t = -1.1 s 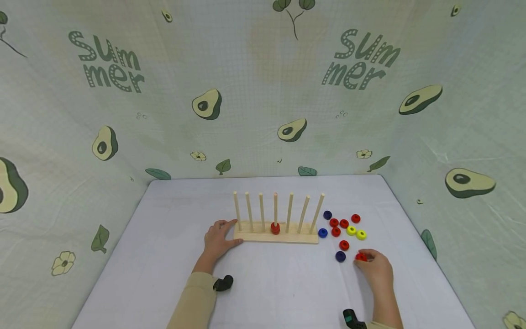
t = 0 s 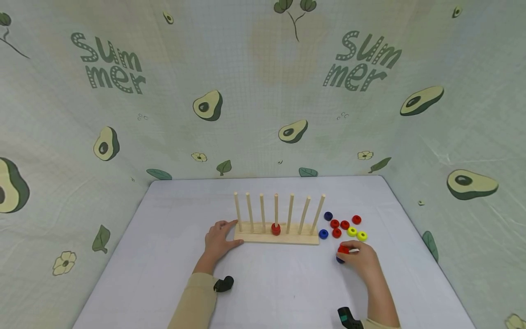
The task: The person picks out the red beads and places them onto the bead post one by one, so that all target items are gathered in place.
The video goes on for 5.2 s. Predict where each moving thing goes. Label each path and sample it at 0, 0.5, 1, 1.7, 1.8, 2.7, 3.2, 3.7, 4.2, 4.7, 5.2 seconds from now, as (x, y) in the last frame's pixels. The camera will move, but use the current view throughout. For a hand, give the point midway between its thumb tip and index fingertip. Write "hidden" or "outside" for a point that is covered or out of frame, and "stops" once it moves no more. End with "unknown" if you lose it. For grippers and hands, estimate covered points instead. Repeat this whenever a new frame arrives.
red ring bead: (344, 249) (337, 244) (324, 237) (310, 227) (308, 224) (294, 209) (290, 200) (284, 196) (280, 196) stops
right hand: (344, 254) (336, 246) (322, 240) (308, 230) (306, 228) (292, 212) (287, 202) (282, 197) (278, 197) stops

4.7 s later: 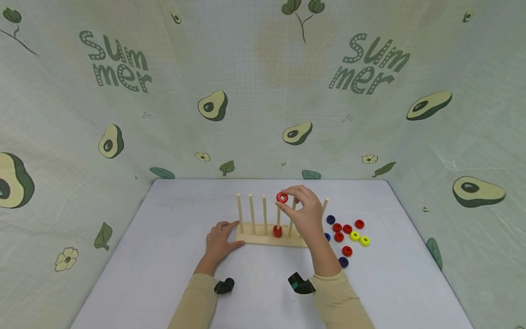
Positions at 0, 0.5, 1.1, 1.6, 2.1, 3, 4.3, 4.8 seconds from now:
red ring bead: (282, 197) (281, 197) (281, 197) (281, 196) (280, 196) (278, 226) stops
right hand: (280, 199) (279, 198) (280, 198) (280, 198) (279, 198) (279, 198) (287, 199) (303, 205)

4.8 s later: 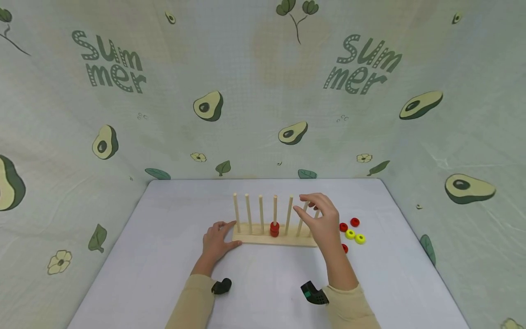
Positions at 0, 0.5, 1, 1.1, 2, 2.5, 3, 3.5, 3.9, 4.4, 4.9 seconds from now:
right hand: (299, 204) (312, 212) (324, 219) (326, 220) (339, 234) (342, 242) (339, 246) (343, 246) (342, 249) (341, 249) (339, 245)

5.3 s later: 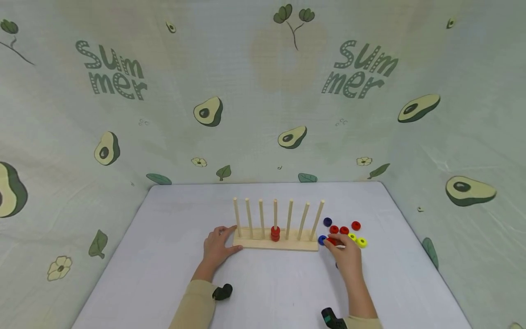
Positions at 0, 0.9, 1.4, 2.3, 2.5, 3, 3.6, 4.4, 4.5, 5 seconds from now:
red ring bead: (332, 241) (313, 230) (307, 219) (296, 211) (294, 208) (288, 205) (282, 201) (277, 201) stops
right hand: (330, 241) (313, 232) (308, 222) (295, 213) (293, 210) (288, 208) (282, 204) (276, 203) stops

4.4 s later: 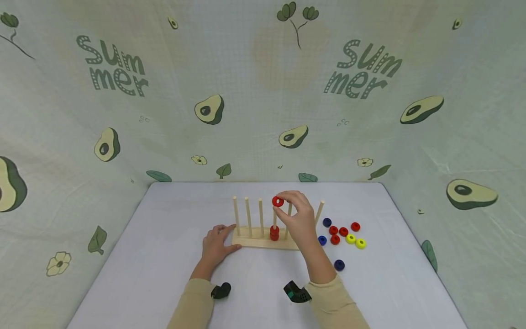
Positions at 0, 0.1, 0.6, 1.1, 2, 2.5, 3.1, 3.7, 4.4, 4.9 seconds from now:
red ring bead: (278, 201) (278, 201) (277, 201) (276, 200) (275, 200) (275, 200) (276, 200) (274, 224) stops

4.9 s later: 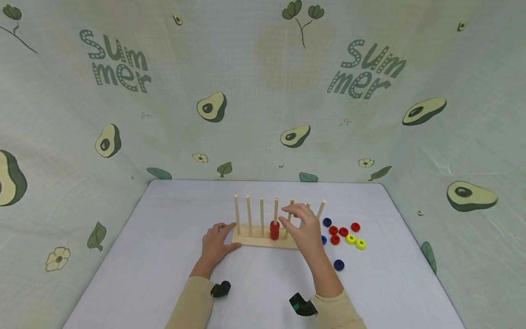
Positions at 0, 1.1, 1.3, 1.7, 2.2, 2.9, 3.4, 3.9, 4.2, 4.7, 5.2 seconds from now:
right hand: (282, 216) (302, 231) (308, 231) (316, 231) (324, 233) (331, 235) (335, 237) (334, 238) (335, 239) stops

